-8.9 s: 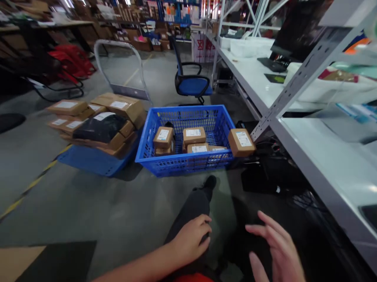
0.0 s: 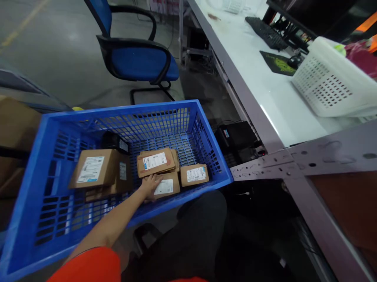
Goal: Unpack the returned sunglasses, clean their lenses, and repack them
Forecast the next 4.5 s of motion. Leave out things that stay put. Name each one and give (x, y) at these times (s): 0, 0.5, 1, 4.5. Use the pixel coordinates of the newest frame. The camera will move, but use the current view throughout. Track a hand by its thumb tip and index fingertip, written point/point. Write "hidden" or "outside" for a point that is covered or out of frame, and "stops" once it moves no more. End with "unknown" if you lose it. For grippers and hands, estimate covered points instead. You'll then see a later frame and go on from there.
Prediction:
cardboard box with yellow-taped end: (163, 186) (200, 200) hidden outside
taped cardboard box with shipping label: (94, 168) (94, 168) hidden (227, 187)
left hand: (156, 198)/(162, 178) (165, 252)/(174, 209) unknown

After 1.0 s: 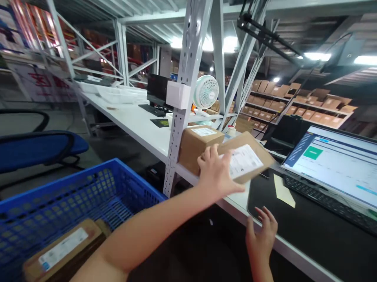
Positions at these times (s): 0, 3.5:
cardboard box with yellow-taped end: (243, 159) (216, 176)
left hand: (245, 186)/(232, 151) (122, 216)/(118, 172)
right hand: (250, 215)/(254, 209) (220, 191)/(225, 188)

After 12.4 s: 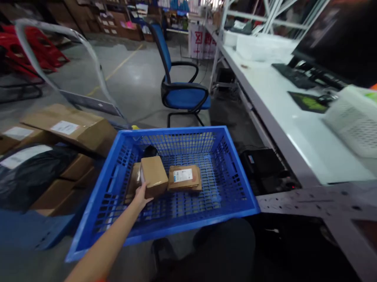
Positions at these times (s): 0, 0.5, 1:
clear-taped brown cardboard box: (154, 175) outside hidden

